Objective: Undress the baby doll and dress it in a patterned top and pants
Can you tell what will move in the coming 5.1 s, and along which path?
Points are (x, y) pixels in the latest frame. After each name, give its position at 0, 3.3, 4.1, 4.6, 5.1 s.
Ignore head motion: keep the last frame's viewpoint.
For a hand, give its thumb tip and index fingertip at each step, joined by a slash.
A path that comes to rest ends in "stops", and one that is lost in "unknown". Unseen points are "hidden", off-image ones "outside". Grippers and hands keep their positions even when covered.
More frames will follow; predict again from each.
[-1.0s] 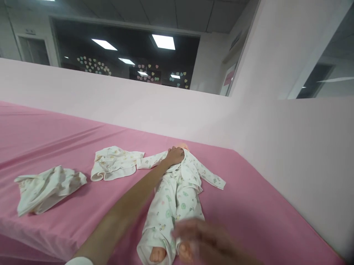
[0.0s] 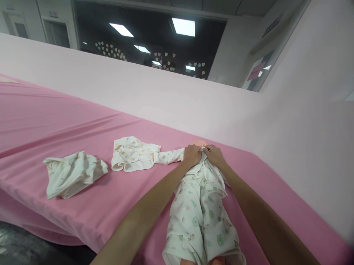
white top with green print: (206, 167) (201, 161) stops
right hand: (204, 148)/(203, 151) (209, 167)/(209, 168) (209, 168)/(208, 169) (208, 166)/(206, 163) (207, 167)/(206, 165)

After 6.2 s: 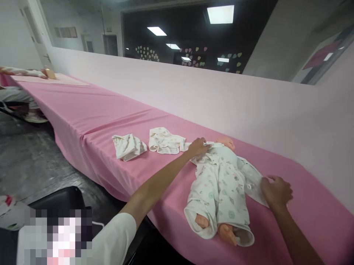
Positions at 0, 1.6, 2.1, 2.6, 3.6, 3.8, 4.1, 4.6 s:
baby doll: (221, 166) (235, 164) (217, 165) (218, 168) (217, 167) (217, 167) (217, 168) (220, 167)
white top with green print: (243, 168) (207, 158) (228, 171) (252, 184) (254, 197) stops
left hand: (210, 145)/(206, 144) (187, 139)/(189, 143) unknown

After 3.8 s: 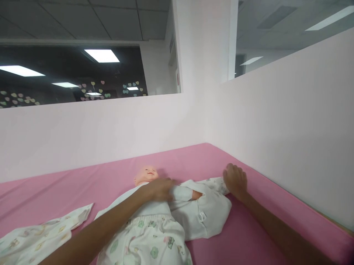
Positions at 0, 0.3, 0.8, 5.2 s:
right hand: (227, 170)/(228, 171) (200, 184)/(202, 189) (208, 185)/(209, 189) unknown

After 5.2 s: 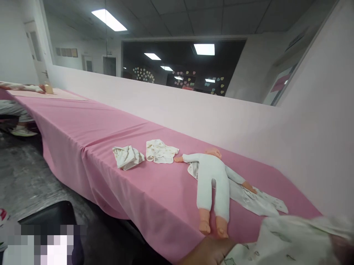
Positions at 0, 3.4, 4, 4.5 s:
white top with green print: (243, 194) (274, 205) (310, 218) (310, 220)
white pants with green print: (288, 241) outside stops

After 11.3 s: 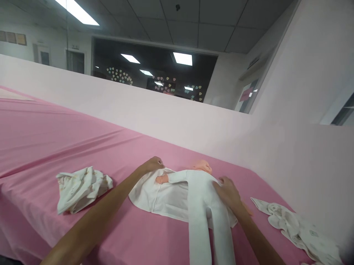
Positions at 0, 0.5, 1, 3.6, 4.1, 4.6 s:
baby doll: (206, 197) (206, 193) (207, 196) (198, 195) (204, 198) (203, 197)
white top with yellow print: (169, 197) (169, 194) (178, 196) (214, 217) hidden hidden
left hand: (164, 166)/(161, 166) (170, 158)/(168, 157) (188, 182)/(190, 174) (224, 196)/(228, 192) (242, 206)/(244, 196) (241, 203)/(235, 199)
right hand: (212, 180)/(215, 178) (175, 176)/(175, 168) (185, 176)/(183, 174) (273, 219)/(271, 220) unknown

